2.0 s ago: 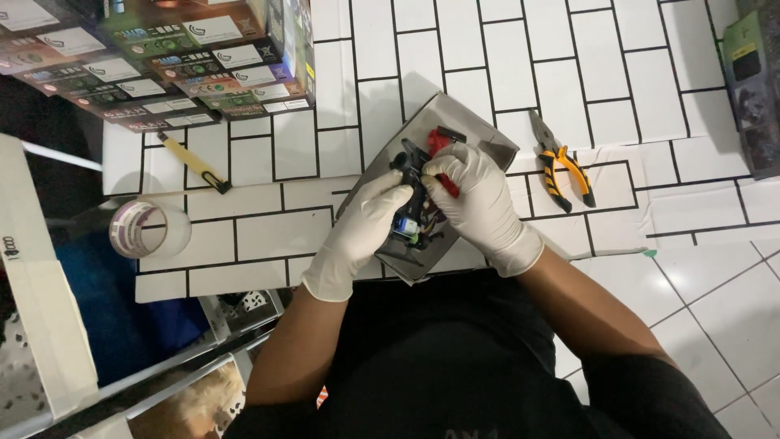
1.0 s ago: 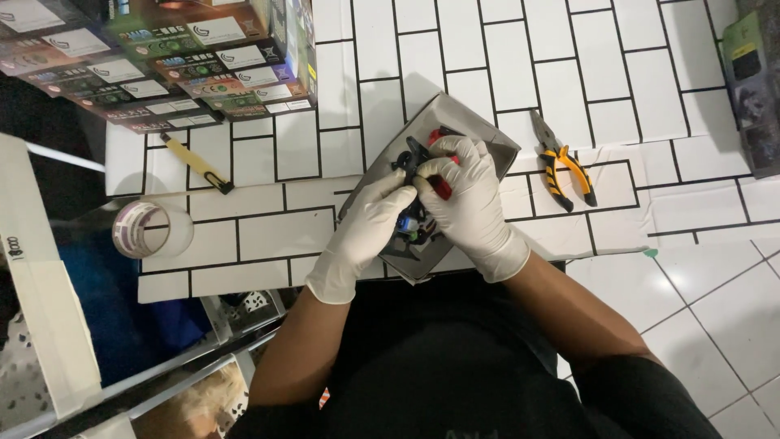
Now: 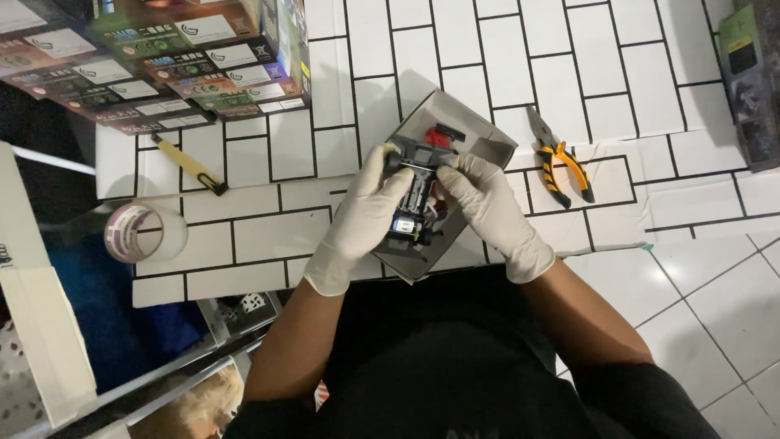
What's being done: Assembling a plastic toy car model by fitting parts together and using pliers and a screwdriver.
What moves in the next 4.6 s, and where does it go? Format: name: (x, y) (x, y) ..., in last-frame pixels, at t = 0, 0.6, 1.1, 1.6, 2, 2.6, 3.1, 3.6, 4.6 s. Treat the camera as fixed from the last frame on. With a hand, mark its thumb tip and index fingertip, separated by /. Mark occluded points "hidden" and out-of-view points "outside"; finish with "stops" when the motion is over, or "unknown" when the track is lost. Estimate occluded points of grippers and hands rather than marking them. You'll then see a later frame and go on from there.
black toy car chassis: (413, 195) (399, 189) (421, 187) (433, 190) stops
grey cardboard box tray: (429, 185) (429, 185) (435, 159) stops
metal axle with black wheel: (429, 168) (473, 184) (492, 136) (442, 171) (446, 156) (452, 135) (445, 128) (457, 121) (440, 130)
small silver motor: (405, 226) (392, 218) (423, 210) hidden hidden hidden hidden hidden hidden
left hand: (415, 173)/(411, 153) (393, 166)/(394, 158) (391, 171)/(381, 154) (415, 145)/(426, 118) (433, 137)/(436, 143) (443, 122)/(449, 141) (440, 110)/(447, 130) (445, 101)/(430, 105) (449, 153)/(444, 156)
right hand: (435, 172)/(432, 173) (472, 190)/(476, 183) (491, 135)/(489, 119) (424, 187)/(434, 159) (436, 151)/(434, 133) (439, 135)/(437, 122) (440, 128)/(436, 117) (464, 121)/(459, 100) (440, 141)/(431, 121)

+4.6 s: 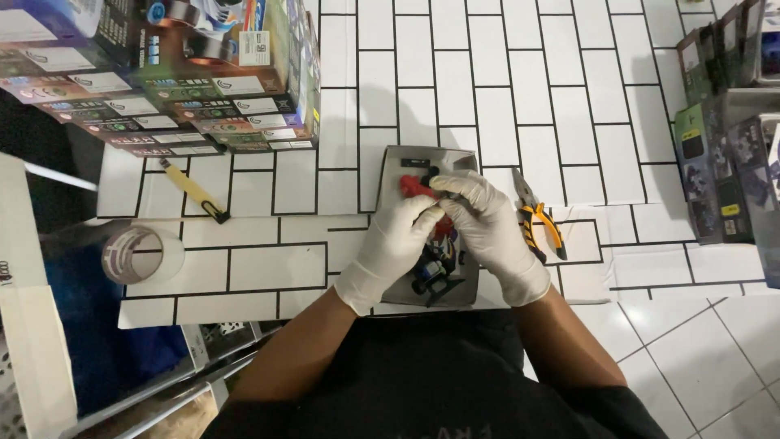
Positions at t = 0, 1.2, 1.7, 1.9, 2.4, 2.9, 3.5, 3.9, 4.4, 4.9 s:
black toy car chassis: (433, 268) (433, 268) (433, 268) (433, 268) (410, 241) (422, 219) (427, 209) (411, 223) (415, 203) (413, 206)
left hand: (444, 210)/(439, 211) (449, 226)/(468, 208) (451, 213)/(460, 189) (426, 184)/(431, 164) (390, 197)/(390, 181) (431, 218)/(424, 202) (423, 215)/(412, 203) (409, 230)/(385, 210) (418, 246)/(424, 213) (417, 227)/(422, 211)
right hand: (438, 201)/(432, 183) (441, 228)/(445, 222) (446, 208)/(445, 198) (465, 173)/(455, 163) (407, 275)/(415, 223) (438, 223)/(452, 189) (445, 242)/(442, 236) (494, 230)/(494, 214) (450, 253)/(443, 239) (410, 292)/(415, 272)

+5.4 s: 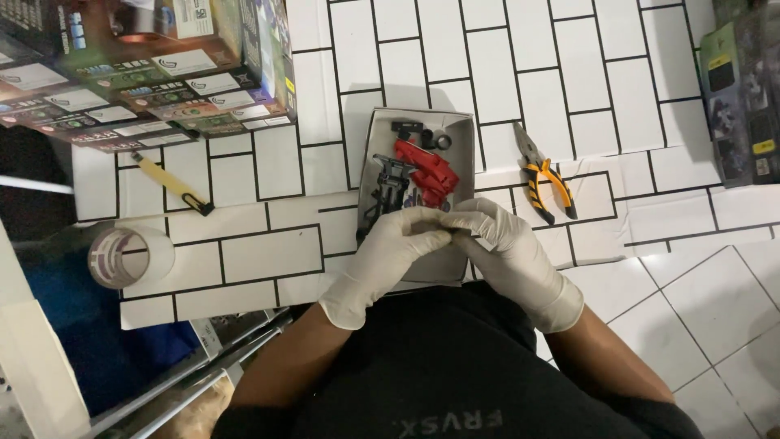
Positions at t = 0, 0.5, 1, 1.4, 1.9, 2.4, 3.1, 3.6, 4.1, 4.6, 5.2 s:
black toy car chassis: (385, 195) (385, 195) (395, 191) (390, 206) (415, 209) (447, 192) (421, 219) (426, 237) (431, 234) (434, 242) (432, 247)
metal axle with black wheel: hidden hidden hidden hidden hidden (457, 212) (454, 195) (461, 207) (460, 205) (478, 218) (467, 211)
small silver motor: hidden hidden hidden hidden hidden (465, 183) (434, 193) (440, 207) (442, 208) (438, 216) (439, 218)
left hand: (456, 237)/(455, 217) (468, 249)/(462, 231) (414, 199)/(409, 174) (391, 196)/(365, 185) (398, 188)/(387, 184) (416, 238)/(409, 189) (434, 192)/(424, 171) (441, 205)/(430, 182) (447, 209)/(440, 196) (445, 187)/(445, 195) (431, 200)/(437, 202)
right hand: (450, 237)/(439, 220) (458, 237)/(445, 230) (473, 184)/(463, 176) (454, 183)/(443, 181) (444, 218)/(445, 217) (457, 201)/(464, 185) (448, 199)/(453, 188) (458, 214)/(455, 217) (466, 207)/(459, 210) (455, 214)/(454, 217) (460, 210)/(455, 216)

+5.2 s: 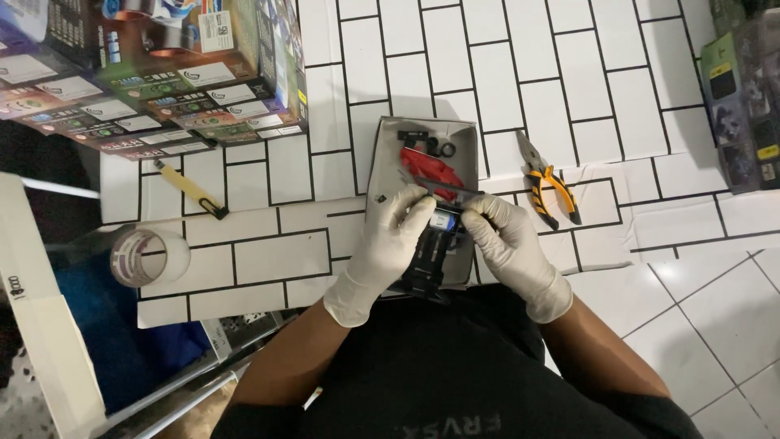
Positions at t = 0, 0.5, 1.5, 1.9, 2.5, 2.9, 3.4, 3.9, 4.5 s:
black toy car chassis: (430, 241) (364, 217) (384, 251) (382, 237) (369, 281) (369, 281) (369, 281) (369, 281) (362, 238)
metal axle with black wheel: (468, 213) (516, 211) (434, 207) (458, 195) hidden hidden hidden hidden hidden
small silver motor: (441, 221) (367, 196) hidden hidden hidden hidden hidden (388, 220) hidden
left hand: (433, 203)/(439, 205) (360, 177)/(364, 175) (418, 238)/(416, 211) (386, 233)/(373, 191) (443, 203)/(450, 175) (445, 184)/(442, 171) (431, 177)/(418, 169) (387, 171)/(395, 147) (363, 246)/(355, 242)
right hand: (461, 212)/(457, 219) (506, 208)/(501, 212) (428, 203)/(427, 205) (454, 207)/(435, 186) (436, 197)/(436, 182) (435, 187)/(434, 176) (427, 173)/(427, 163) (454, 150)/(444, 141) (397, 232)/(377, 209)

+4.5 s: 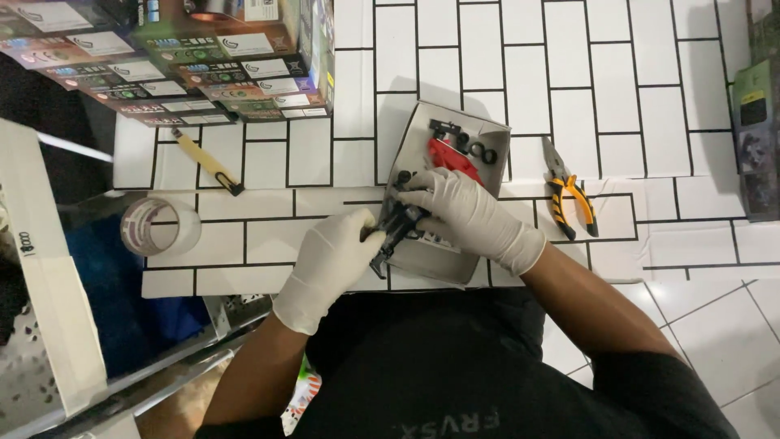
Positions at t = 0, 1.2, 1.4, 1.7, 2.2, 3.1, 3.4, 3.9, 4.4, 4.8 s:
yellow and black pliers: (567, 188) (567, 188) (567, 188) (568, 186) (496, 234) (498, 237) (491, 236) (487, 222) (580, 188) (573, 196)
small silver motor: hidden (441, 217) (451, 204) (450, 191) (443, 196) (444, 203) (438, 195) (441, 191) stops
left hand: (383, 238)/(373, 233) (469, 232)/(458, 196) (466, 209)/(464, 191) (453, 205)/(469, 199) (434, 196)/(461, 190) (443, 199)/(474, 201) (427, 192)/(453, 195) (438, 155)/(437, 142) (384, 208)/(349, 159) (371, 215)/(365, 210)
right hand: (416, 227)/(399, 202) (445, 227)/(455, 205) (506, 188)/(506, 168) (548, 206)/(580, 182) (508, 255)/(488, 236) (506, 256)/(489, 229) (489, 245)/(476, 206) (477, 244)/(474, 203) (565, 208)/(590, 181) (543, 199)/(564, 165)

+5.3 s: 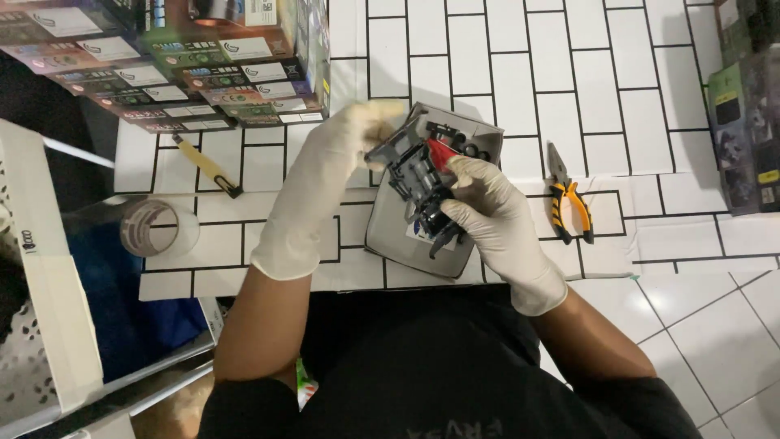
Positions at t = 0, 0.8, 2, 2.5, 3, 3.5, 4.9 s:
black toy car chassis: (417, 185) (406, 184) (398, 178) (392, 181) (378, 185) (366, 183) (393, 167)
red-handled screwdriver: hidden (460, 187) (442, 188) (443, 196) (428, 199) (439, 183) hidden
left hand: (404, 124)/(406, 129) (398, 191)/(405, 154) (371, 158)/(389, 166) (370, 160)/(392, 163) (365, 157)/(396, 153) (360, 143)/(401, 135) (379, 130)/(402, 133)
right hand: (433, 198)/(444, 158) (428, 224)/(421, 195) (406, 213)/(394, 197) (402, 210)/(397, 206) (401, 202)/(397, 215) (401, 200)/(397, 198) (410, 194)/(410, 188)

